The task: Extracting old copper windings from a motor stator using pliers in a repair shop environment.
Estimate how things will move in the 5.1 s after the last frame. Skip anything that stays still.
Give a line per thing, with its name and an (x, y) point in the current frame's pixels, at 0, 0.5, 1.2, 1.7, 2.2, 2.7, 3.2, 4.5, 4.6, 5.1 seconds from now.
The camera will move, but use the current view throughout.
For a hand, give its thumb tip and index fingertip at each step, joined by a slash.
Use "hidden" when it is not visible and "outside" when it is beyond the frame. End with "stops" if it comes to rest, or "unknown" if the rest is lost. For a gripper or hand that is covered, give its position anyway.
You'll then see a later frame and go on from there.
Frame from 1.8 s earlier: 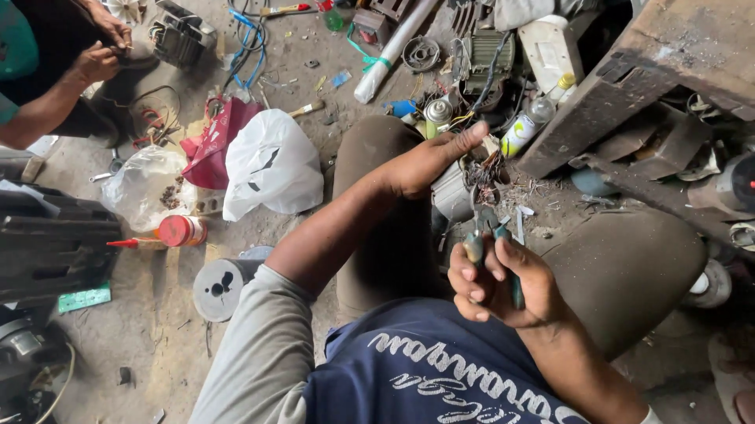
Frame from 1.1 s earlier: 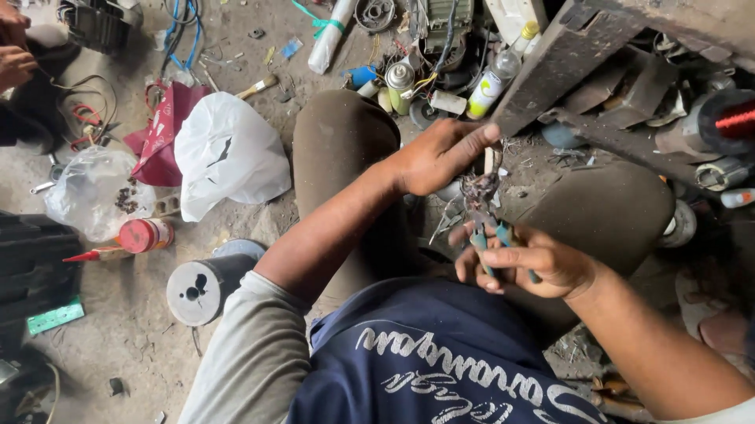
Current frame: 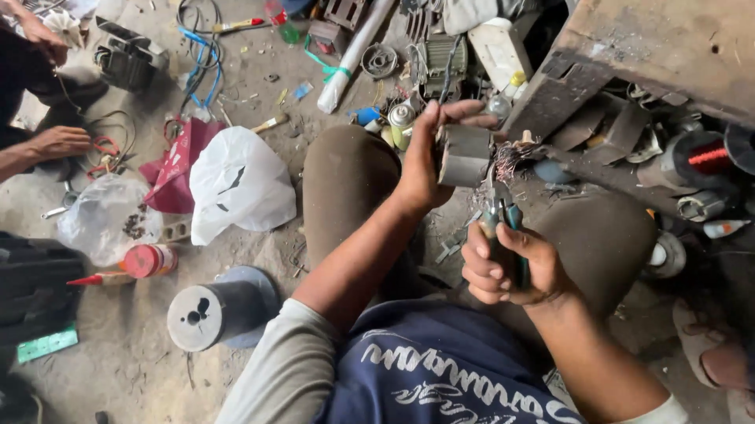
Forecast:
grey metal motor stator: (466, 155) (486, 165) (484, 211) (546, 128) (566, 41) (565, 8) (547, 8) (508, 118) (504, 131) (591, 57)
teal-handled pliers: (500, 221) (527, 219) (524, 228) (590, 159) (617, 50) (612, 52) (564, 68) (540, 198) (558, 186) (606, 98)
tangled copper windings: (513, 157) (534, 157) (503, 200) (610, 99) (607, 11) outside (605, 2) (527, 144) (539, 124) (619, 51)
left hand: (434, 100)/(483, 111) (450, 132)/(496, 116) (483, 170)/(494, 188) (571, 158)/(581, 52) (542, 81)/outside (553, 51)/outside (544, 21)/outside (488, 166)/(528, 139) (508, 131)/(545, 127) (568, 110)/(615, 1)
right hand: (503, 221)/(485, 249) (527, 217)/(510, 243) (519, 231)/(532, 234) (582, 167)/(562, 179) (602, 80)/(615, 104) (619, 63)/(640, 46) (564, 76)/(529, 84) (533, 206)/(522, 230) (553, 199)/(545, 224) (596, 121)/(584, 134)

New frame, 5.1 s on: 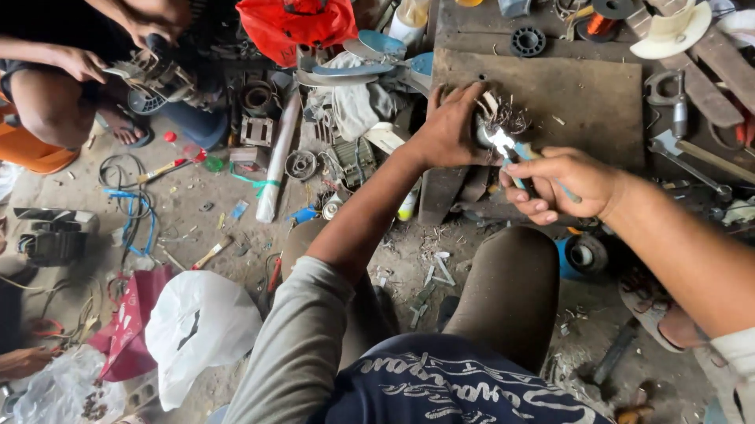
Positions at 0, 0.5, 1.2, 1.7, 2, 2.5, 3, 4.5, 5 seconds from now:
grey metal motor stator: (491, 126) (483, 107) (512, 139) (538, 130) (529, 127) (527, 134) (497, 125) (474, 204) (488, 236)
teal-handled pliers: (516, 157) (539, 149) (532, 192) (541, 186) (538, 175) (545, 175) (526, 195) (503, 233) (534, 250)
tangled copper windings: (508, 118) (533, 97) (555, 144) (571, 136) (563, 132) (556, 137) (519, 154) (512, 193) (509, 227)
left hand: (491, 166)/(490, 87) (497, 125)/(498, 77) (541, 93)/(540, 119) (564, 71)/(552, 110) (560, 67)/(532, 99) (559, 77)/(528, 102) (512, 130)/(521, 104) (486, 207)/(477, 169) (477, 254)/(500, 201)
right hand: (516, 175)/(512, 186) (550, 146)/(525, 173) (533, 192)/(519, 208) (543, 186)/(526, 204) (536, 181)/(525, 197) (534, 188)/(527, 206) (523, 205)/(530, 207) (509, 238)/(518, 266) (537, 259)/(535, 249)

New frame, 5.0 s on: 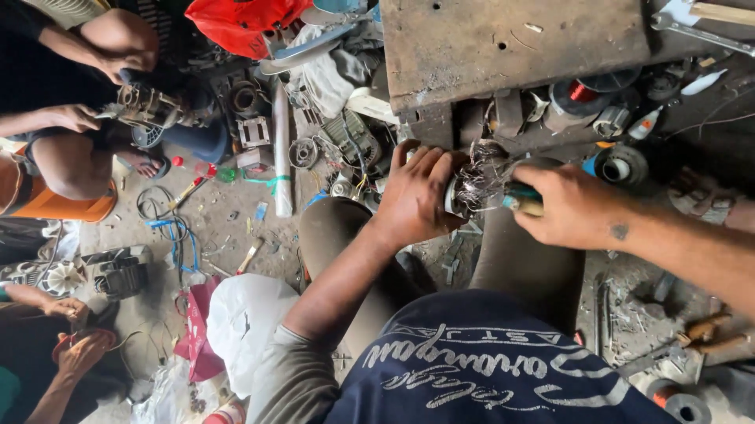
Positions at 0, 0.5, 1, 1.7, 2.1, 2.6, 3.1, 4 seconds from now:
grey metal motor stator: (461, 192) (451, 94) (464, 88) (465, 68) (448, 85) (453, 87) (455, 92) (463, 98)
teal-handled pliers: (519, 197) (494, 101) (518, 89) (507, 85) (491, 103) (520, 94) (510, 113) (524, 129)
tangled copper windings: (485, 178) (477, 62) (491, 58) (491, 44) (478, 66) (489, 91) (484, 91) (501, 98)
left hand: (456, 213)/(464, 153) (458, 132)/(463, 44) (456, 131)/(468, 47) (455, 107)/(460, 46) (444, 117)/(455, 55) (444, 122)/(470, 54) (433, 111)/(474, 54) (465, 144)/(476, 85)
right hand: (523, 206)/(520, 196) (495, 122)/(500, 135) (520, 107)/(519, 137) (506, 117)/(512, 120) (488, 117)/(486, 139) (537, 108)/(556, 131) (516, 117)/(502, 147) (535, 149)/(543, 131)

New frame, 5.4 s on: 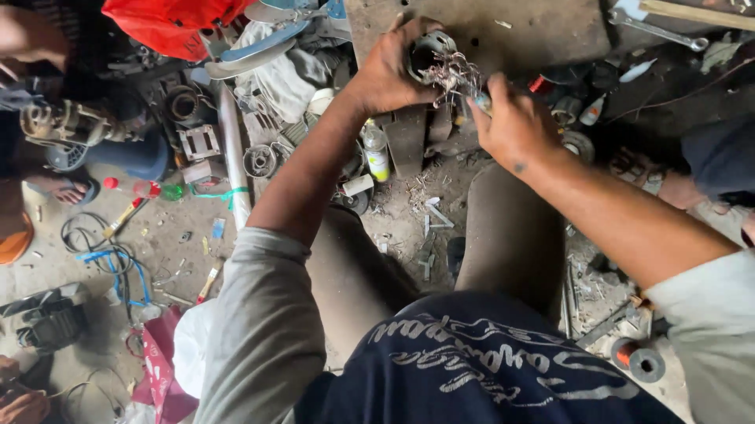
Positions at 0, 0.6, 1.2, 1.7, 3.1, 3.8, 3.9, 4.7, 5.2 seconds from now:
grey metal motor stator: (431, 59) (432, 83) (445, 98) (433, 96) (402, 95) (394, 143) (388, 140) (398, 145) (396, 164)
teal-handled pliers: (480, 101) (525, 156) (516, 127) (485, 162) (496, 128) (461, 127) (478, 117) (447, 151) (455, 173)
tangled copper windings: (454, 77) (443, 113) (452, 130) (443, 134) (454, 107) (420, 107) (407, 103) (425, 111) (434, 145)
left hand: (441, 98)/(445, 34) (414, 91)/(455, 53) (445, 92)/(468, 76) (412, 120)/(450, 71) (422, 132)/(411, 78) (409, 142)/(405, 129) (406, 141)/(389, 125) (432, 155)/(389, 129) (420, 187)/(412, 143)
right hand: (477, 111)/(496, 98) (548, 180)/(524, 170) (525, 148)/(509, 137) (477, 175)/(485, 177) (496, 140)/(493, 119) (464, 142)/(465, 115) (479, 140)/(476, 114) (439, 155)/(455, 155) (454, 186)/(473, 198)

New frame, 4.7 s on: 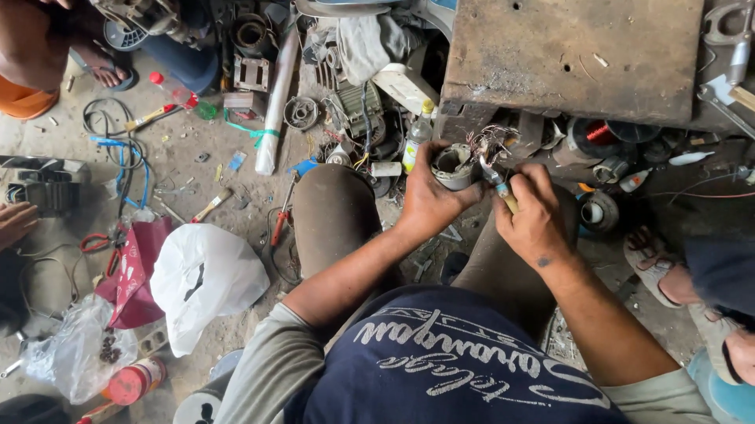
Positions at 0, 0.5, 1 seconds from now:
grey metal motor stator: (454, 166) (450, 188) (459, 186)
teal-handled pliers: (500, 187) (507, 218) (507, 222)
tangled copper windings: (493, 141) (496, 183) (501, 184)
left hand: (486, 189)/(451, 146) (467, 221)/(472, 171) (474, 221)/(481, 171)
right hand: (492, 188)/(507, 194) (501, 230)/(516, 248) (499, 230)/(519, 246)

